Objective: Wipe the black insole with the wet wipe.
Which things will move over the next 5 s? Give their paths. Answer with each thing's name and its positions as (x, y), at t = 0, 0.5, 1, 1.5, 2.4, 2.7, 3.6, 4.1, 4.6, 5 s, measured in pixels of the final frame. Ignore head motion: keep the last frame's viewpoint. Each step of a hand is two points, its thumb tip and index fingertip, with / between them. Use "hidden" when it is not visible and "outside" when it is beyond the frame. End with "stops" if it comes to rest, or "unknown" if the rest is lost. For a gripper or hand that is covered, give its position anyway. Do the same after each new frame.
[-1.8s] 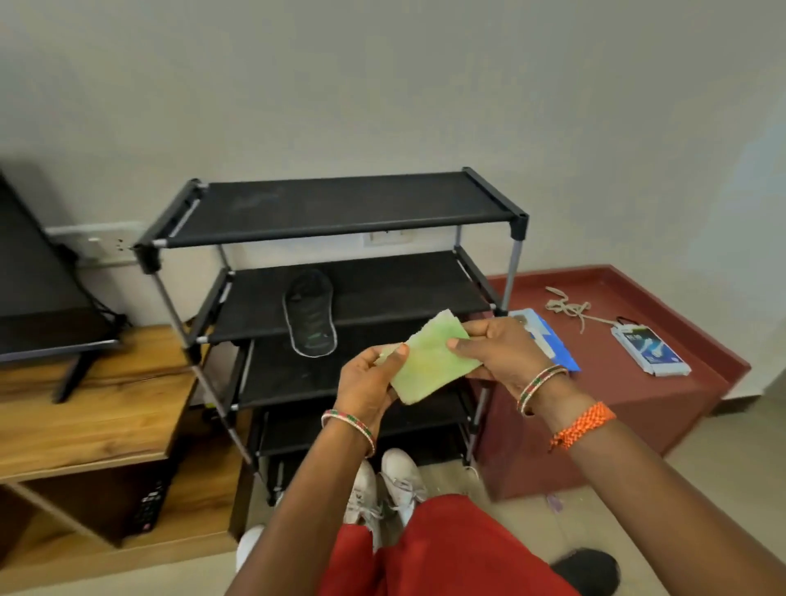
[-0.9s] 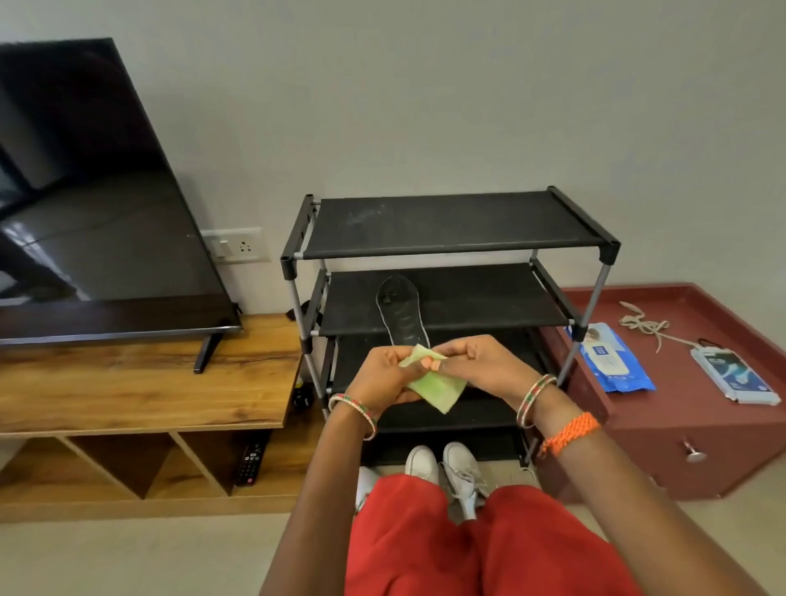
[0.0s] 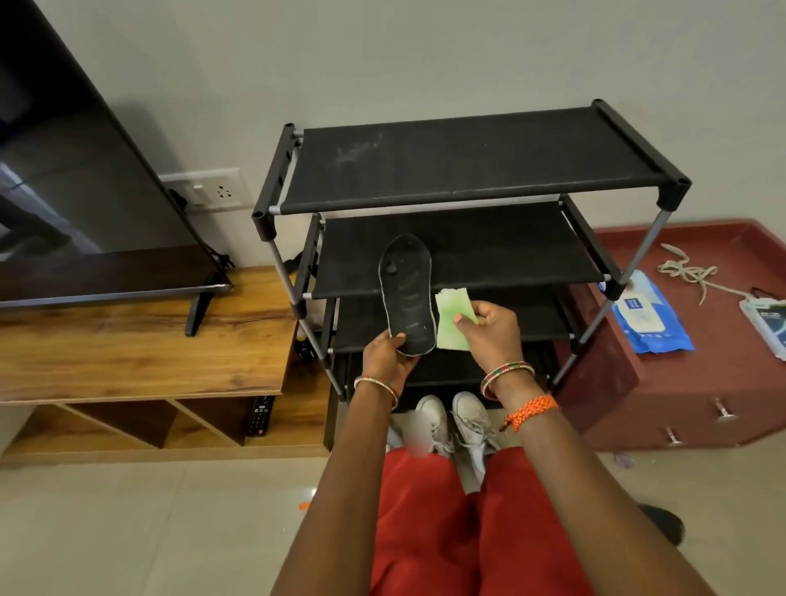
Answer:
black insole: (408, 295) (407, 325) (396, 302) (409, 276) (413, 278) (408, 298) (473, 268) (454, 255) (429, 185) (428, 180)
light green wet wipe: (453, 318) (419, 372) (431, 379) (412, 391) (460, 336) (442, 356) (452, 336) (434, 305) (408, 247) (405, 213)
left hand: (405, 341)/(415, 327) (406, 376)/(432, 358) (375, 335)/(435, 315) (394, 318)/(457, 303) (412, 331)/(493, 326) (393, 336)/(472, 322) (435, 312)/(502, 320) (402, 292)/(460, 289) (402, 215)/(439, 213) (392, 228)/(421, 220)
right hand: (459, 317)/(458, 307) (431, 389)/(414, 368) (456, 395)/(436, 383) (433, 402)/(418, 384) (483, 353)/(465, 340) (474, 373)/(447, 361) (479, 350)/(453, 338) (461, 315)/(439, 308) (433, 251)/(411, 242) (431, 213)/(410, 208)

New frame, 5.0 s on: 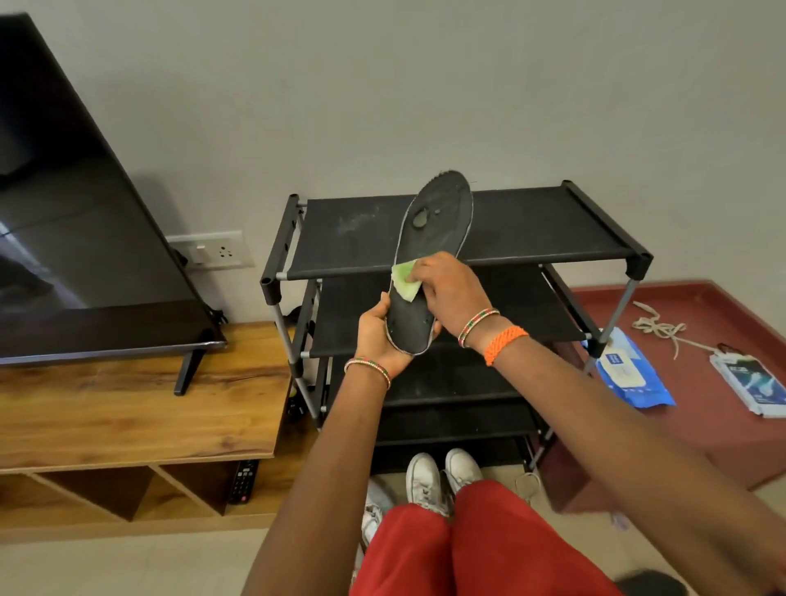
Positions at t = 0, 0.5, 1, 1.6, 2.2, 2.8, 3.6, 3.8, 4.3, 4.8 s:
black insole: (425, 249) (426, 249) (439, 258) (426, 212) (423, 227) (432, 220) (431, 220) (423, 234) (418, 239) (417, 237)
light green wet wipe: (405, 279) (411, 274) (428, 247) (415, 266) (442, 224) (407, 257) (416, 248) (442, 219) (430, 215) (429, 215)
left hand: (393, 292)/(420, 285) (391, 276)/(431, 274) (411, 242)/(397, 264) (398, 212)/(400, 222) (400, 216)/(412, 219) (403, 217)/(414, 219) (405, 221)/(416, 222) (403, 220)/(418, 212) (397, 222)/(414, 217) (398, 220)/(415, 217)
right hand: (429, 279)/(410, 274) (433, 268)/(414, 268) (447, 246)/(427, 241) (439, 263)/(415, 271) (468, 229)/(443, 222) (443, 267)/(413, 264) (452, 260)/(422, 250) (477, 230)/(445, 220) (460, 221)/(431, 209) (460, 218)/(431, 208)

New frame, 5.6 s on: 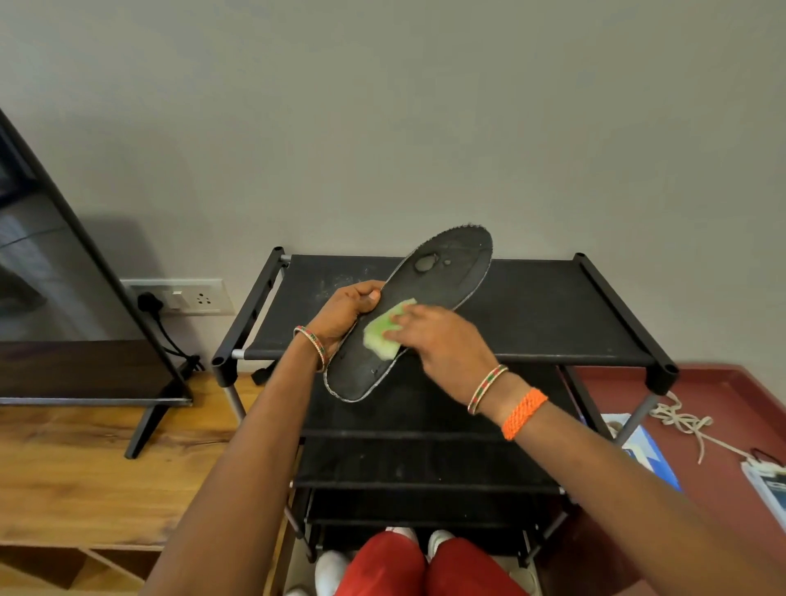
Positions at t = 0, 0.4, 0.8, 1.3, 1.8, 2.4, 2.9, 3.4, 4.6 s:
black insole: (411, 295) (405, 255) (404, 264) (428, 236) (410, 267) (421, 267) (428, 260) (433, 238) (394, 267)
light green wet wipe: (386, 331) (399, 290) (401, 292) (421, 255) (415, 304) (426, 297) (427, 286) (417, 263) (416, 312)
left hand: (380, 298)/(399, 293) (369, 259)/(408, 270) (373, 260)/(430, 269) (409, 263)/(445, 257) (372, 253)/(434, 258) (380, 258)/(441, 269) (381, 257)/(446, 272) (381, 271)/(428, 279) (358, 264)/(428, 251)
right hand: (427, 349)/(389, 335) (434, 314)/(402, 295) (390, 330)/(386, 292) (396, 299)/(405, 265) (390, 353)/(400, 313) (400, 344)/(417, 306) (409, 338)/(416, 292) (391, 318)/(402, 268) (398, 354)/(396, 315)

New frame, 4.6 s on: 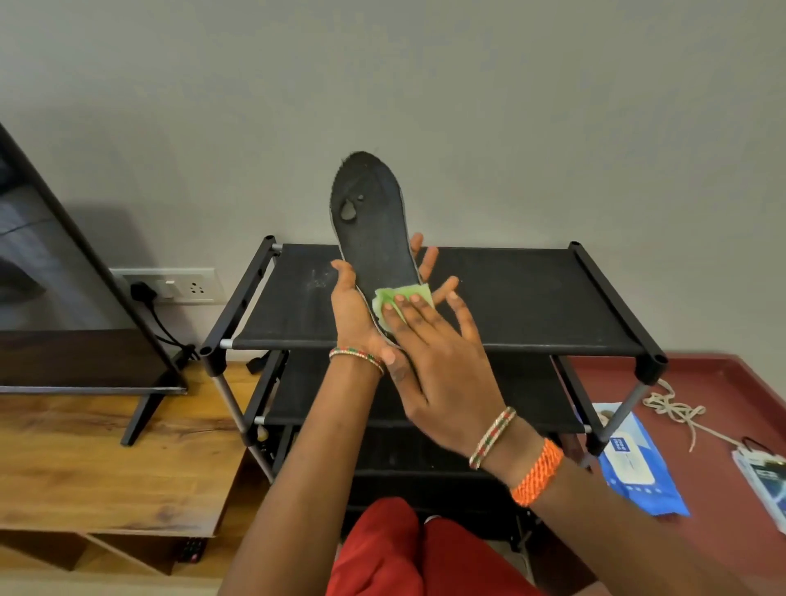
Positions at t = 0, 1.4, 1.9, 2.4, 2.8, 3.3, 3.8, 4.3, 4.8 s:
black insole: (382, 256) (407, 259) (419, 258) (397, 263) (385, 263) (403, 300) (396, 373) (407, 365) (457, 442)
light green wet wipe: (402, 301) (407, 314) (420, 312) (415, 333) (411, 325) (400, 343) (399, 326) (419, 309) (447, 277)
left hand: (345, 253)/(417, 240) (377, 269)/(451, 264) (380, 268)/(455, 262) (359, 269)/(425, 261) (355, 272)/(413, 263) (351, 276)/(428, 282) (356, 266)/(436, 278) (355, 267)/(447, 277) (392, 292)/(457, 295)
right hand: (382, 343)/(382, 304) (392, 369)/(387, 314) (406, 367)/(404, 310) (401, 385)/(395, 331) (396, 375)/(392, 324) (394, 388)/(380, 346) (389, 377)/(391, 326) (391, 363)/(409, 302) (418, 327)/(434, 268)

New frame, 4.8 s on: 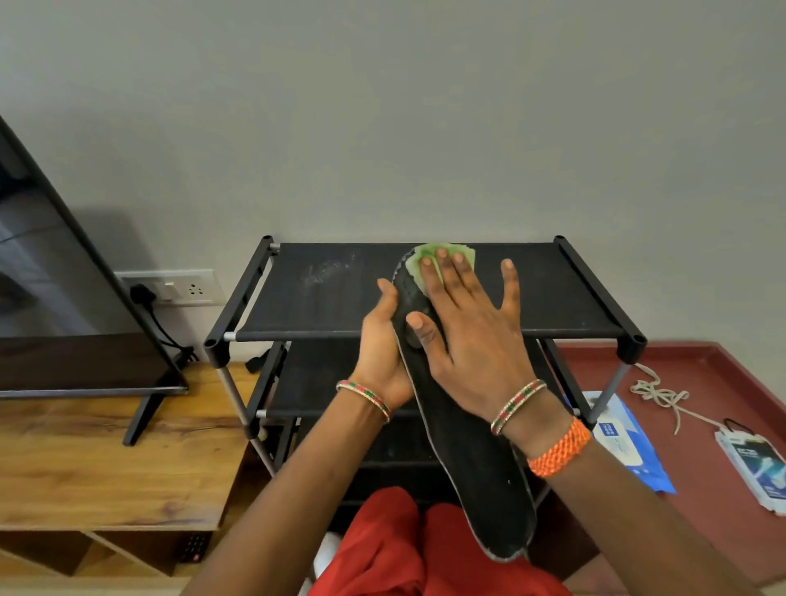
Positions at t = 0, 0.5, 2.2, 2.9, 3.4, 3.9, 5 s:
black insole: (452, 415) (456, 413) (415, 382) (426, 379) (434, 387) (431, 395) (416, 378)
light green wet wipe: (438, 262) (427, 259) (388, 257) (398, 225) (403, 231) (391, 240) (390, 224)
left hand: (388, 278)/(448, 280) (385, 277)/(455, 279) (357, 242)/(425, 246) (382, 252)/(417, 239) (389, 250)/(430, 243) (390, 271)/(411, 256) (380, 236)/(424, 231)
right hand: (413, 307)/(426, 255) (405, 296)/(410, 252) (379, 290)/(374, 250) (377, 269)/(386, 224) (381, 273)/(389, 232) (365, 287)/(377, 239) (370, 274)/(375, 228)

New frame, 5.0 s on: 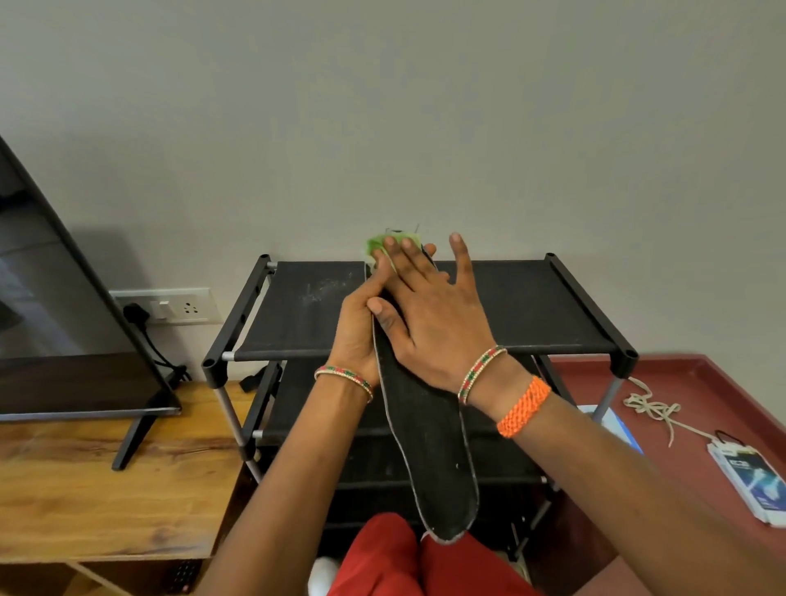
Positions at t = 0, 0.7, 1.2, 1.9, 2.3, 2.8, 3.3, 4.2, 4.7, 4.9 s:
black insole: (418, 396) (400, 371) (375, 372) (384, 328) (390, 347) (379, 356) (414, 330) (395, 334) (389, 321) (361, 328)
light green wet wipe: (391, 246) (399, 289) (392, 306) (436, 289) (430, 327) (402, 339) (377, 394) (386, 408) (379, 366) (363, 410)
left hand: (380, 257)/(422, 251) (352, 247)/(408, 251) (377, 259)/(405, 281) (342, 345)/(373, 321) (329, 361)/(356, 344) (323, 380)/(357, 365) (350, 386)/(393, 383) (365, 369)/(430, 366) (378, 357)/(430, 353) (348, 355)/(399, 340)
right hand: (372, 295)/(376, 250) (430, 336)/(398, 303) (418, 311)/(389, 285) (456, 312)/(435, 300) (449, 345)/(429, 328) (404, 372)/(399, 350) (395, 414)/(380, 405) (403, 414)/(385, 421) (392, 371)/(375, 378) (382, 434)/(363, 430)

